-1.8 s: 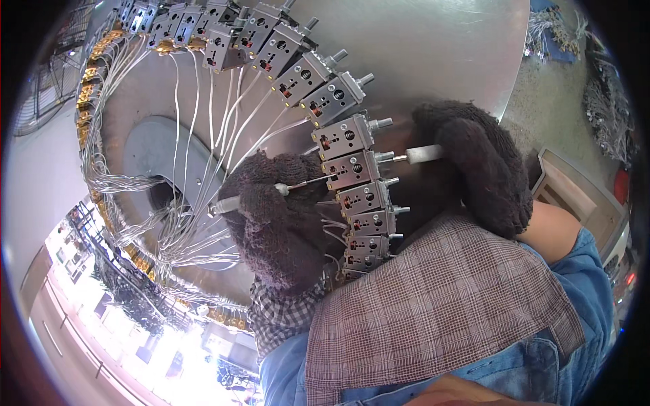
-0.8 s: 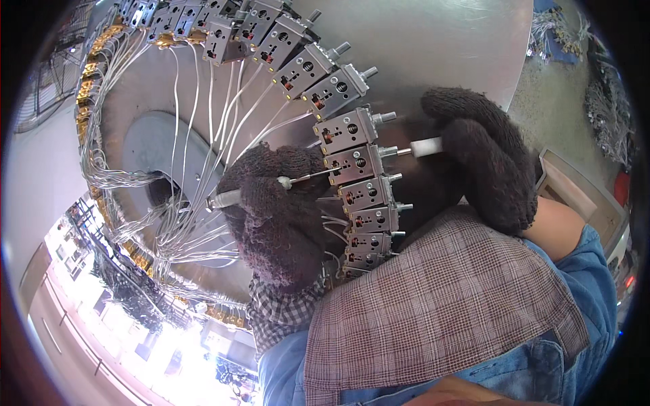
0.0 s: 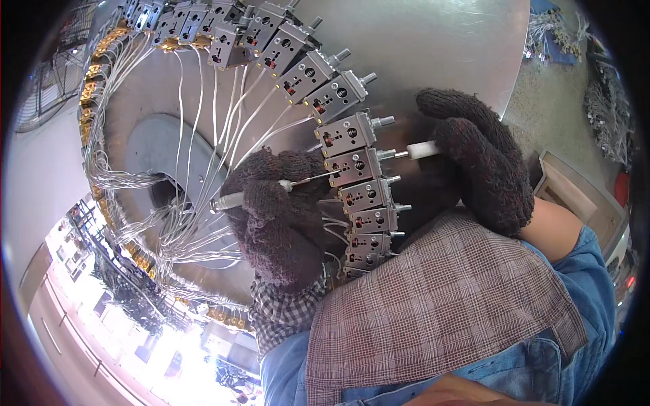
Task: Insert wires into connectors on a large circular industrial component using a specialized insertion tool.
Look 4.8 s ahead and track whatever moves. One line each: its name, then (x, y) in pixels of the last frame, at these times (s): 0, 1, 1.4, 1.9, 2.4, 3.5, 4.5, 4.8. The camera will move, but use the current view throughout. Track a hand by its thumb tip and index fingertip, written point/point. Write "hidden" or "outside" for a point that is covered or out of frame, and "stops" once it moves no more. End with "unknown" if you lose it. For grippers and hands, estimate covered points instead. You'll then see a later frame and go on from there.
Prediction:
white-handled screwdriver: (419, 150) (424, 181) (422, 177) (421, 179) (422, 174) (423, 181) (421, 180) (445, 185)
clear-handled tester screwdriver: (261, 194) (276, 222) (276, 217) (277, 223) (279, 221) (272, 229) (277, 225) (273, 255)
circular fixture with wired metal connectors: (200, 165) (200, 165) (200, 165) (200, 165) (200, 165) (200, 165) (200, 165) (210, 174)
left hand: (248, 197)/(263, 153) (262, 240)/(279, 191) (273, 225)/(285, 180) (281, 230)/(288, 183) (268, 230)/(274, 184) (264, 236)/(275, 193) (272, 234)/(292, 192) (274, 257)/(288, 221)
right hand: (446, 143)/(428, 103) (456, 175)/(437, 141) (452, 174)/(433, 143) (454, 176)/(433, 145) (442, 176)/(428, 140) (457, 164)/(427, 141) (454, 165)/(429, 134) (464, 193)/(454, 155)

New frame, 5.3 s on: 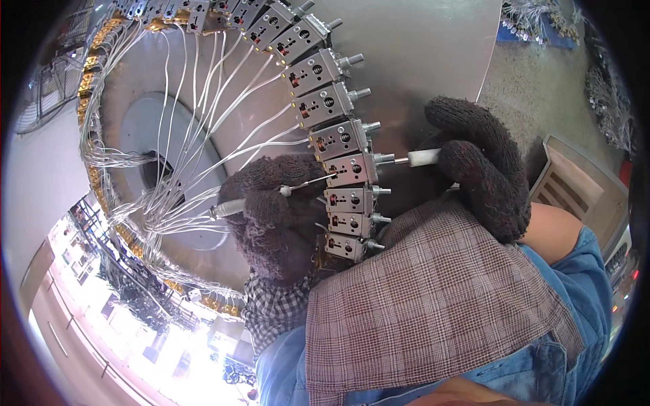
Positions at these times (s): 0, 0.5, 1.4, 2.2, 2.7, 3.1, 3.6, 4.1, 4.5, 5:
white-handled screwdriver: (420, 157) (426, 156) (421, 155) (425, 158) (422, 158) (421, 155) (419, 158) (424, 144) (379, 83) outside
clear-handled tester screwdriver: (262, 199) (262, 190) (262, 191) (264, 191) (262, 187) (259, 185) (260, 194) (252, 180) (246, 153) (197, 85)
circular fixture with wired metal connectors: (194, 146) (196, 152) (196, 152) (196, 152) (196, 152) (196, 152) (196, 152) (196, 152) (168, 147) (142, 157)
left hand: (259, 212)/(275, 169) (255, 197)/(271, 153) (248, 203)/(274, 157) (246, 198)/(279, 156) (248, 188)/(271, 161) (249, 186)/(274, 159) (248, 190)/(269, 152) (243, 182)/(266, 144) (242, 158)/(256, 121) (191, 75)/(208, 47)
right hand: (454, 150)/(435, 113) (460, 160)/(445, 106) (451, 153)/(432, 118) (439, 169)/(429, 128) (453, 161)/(436, 121) (464, 151)/(434, 110) (438, 164)/(427, 125) (444, 148)/(431, 101) (411, 57)/(370, 55) outside

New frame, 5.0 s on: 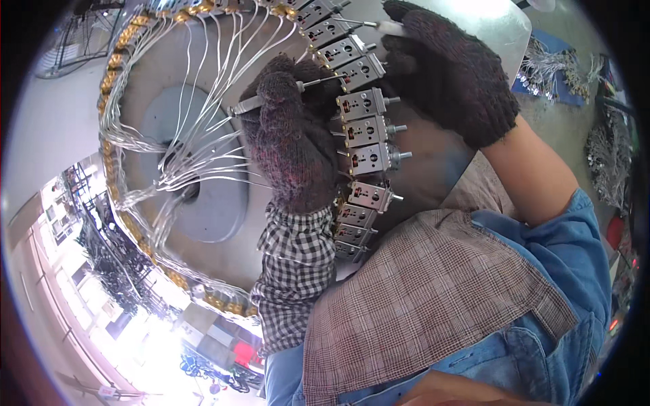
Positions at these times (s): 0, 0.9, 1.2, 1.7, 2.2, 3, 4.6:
white-handled screwdriver: (390, 28) (455, 117) (449, 116) (455, 107) (450, 107) (448, 108) (454, 140)
clear-handled tester screwdriver: (275, 95) (299, 145) (297, 145) (303, 138) (302, 137) (298, 134) (306, 161)
circular fixture with wired metal connectors: (211, 142) (229, 132) stops
left hand: (276, 86)/(290, 65) (293, 143)/(311, 108) (284, 149)/(306, 110) (287, 144)/(301, 108) (299, 137)/(311, 103) (295, 133)/(312, 98) (270, 173)/(325, 132)
right hand: (428, 17)/(394, 12) (488, 107)/(466, 74) (477, 109)/(458, 72) (489, 85)/(461, 68) (475, 91)/(455, 65) (480, 89)/(450, 76) (484, 134)/(470, 91)

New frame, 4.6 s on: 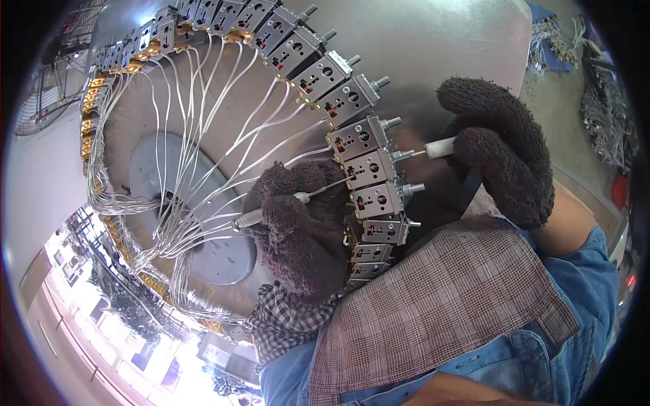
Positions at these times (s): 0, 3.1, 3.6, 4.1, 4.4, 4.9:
white-handled screwdriver: (438, 149) (430, 137) (431, 138) (430, 135) (429, 137) (434, 129)
clear-handled tester screwdriver: (279, 207) hidden hidden (276, 192) (270, 197) (285, 180)
right hand: (470, 138)/(448, 89) (463, 128)/(440, 101) (464, 131)/(438, 110) (465, 116)/(435, 88) (467, 123)/(432, 91) (457, 140)/(440, 92)

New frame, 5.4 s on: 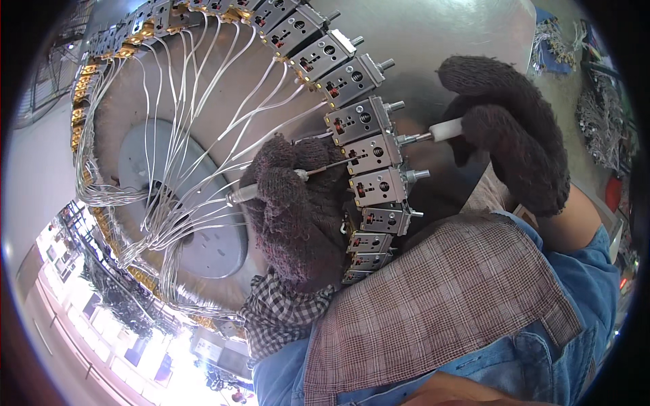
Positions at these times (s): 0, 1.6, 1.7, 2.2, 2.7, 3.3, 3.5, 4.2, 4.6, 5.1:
white-handled screwdriver: (443, 130) (444, 123) (444, 123) (465, 123) (377, 195) (450, 133) (474, 123) (452, 138) (453, 139) (453, 133)
clear-handled tester screwdriver: hidden (280, 174) (277, 175) (280, 174) (278, 210) (288, 196) (287, 191) (291, 191) (291, 187) (297, 187)
circular fixture with wired metal connectors: (201, 174) (201, 174) (201, 174) (201, 174) (199, 178) (211, 182) (216, 178) stops
right hand: (482, 115)/(452, 74) (474, 120)/(452, 80) (473, 107)/(449, 78) (499, 125)/(474, 73) (410, 214)/(391, 180) (494, 143)/(467, 88) (512, 119)/(481, 76) (483, 133)/(460, 93) (490, 135)/(461, 103) (493, 117)/(456, 87)

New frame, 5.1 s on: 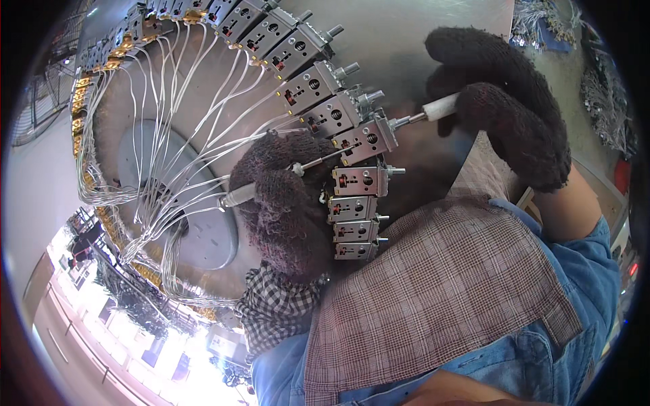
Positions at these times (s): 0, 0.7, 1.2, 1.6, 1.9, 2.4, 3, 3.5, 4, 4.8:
white-handled screwdriver: (437, 109) (434, 111) (434, 109) (433, 111) (434, 109) (440, 109) (446, 110) (447, 109) (448, 109) (441, 151)
clear-handled tester screwdriver: (272, 182) (270, 193) (278, 187) (271, 185) (273, 186) (277, 184) (281, 185) (290, 184) (281, 181) (269, 178)
circular fixture with wired metal connectors: (194, 172) (194, 172) (194, 172) (194, 172) (194, 172) (194, 172) (194, 172) (194, 172) (194, 172) (213, 185)
left hand: (260, 186)/(296, 139) (242, 198)/(281, 150) (247, 188)/(296, 141) (266, 181)/(304, 138) (272, 186)/(305, 145) (266, 178)/(308, 145) (278, 179)/(305, 146) (276, 177)/(314, 140) (267, 180)/(309, 131) (260, 177)/(272, 126)
right hand: (479, 85)/(436, 58) (456, 104)/(435, 66) (461, 102)/(436, 71) (464, 83)/(430, 56) (472, 89)/(432, 49) (467, 71)/(438, 52) (480, 86)/(441, 57) (467, 102)/(448, 73) (484, 84)/(450, 51) (474, 147)/(461, 105)

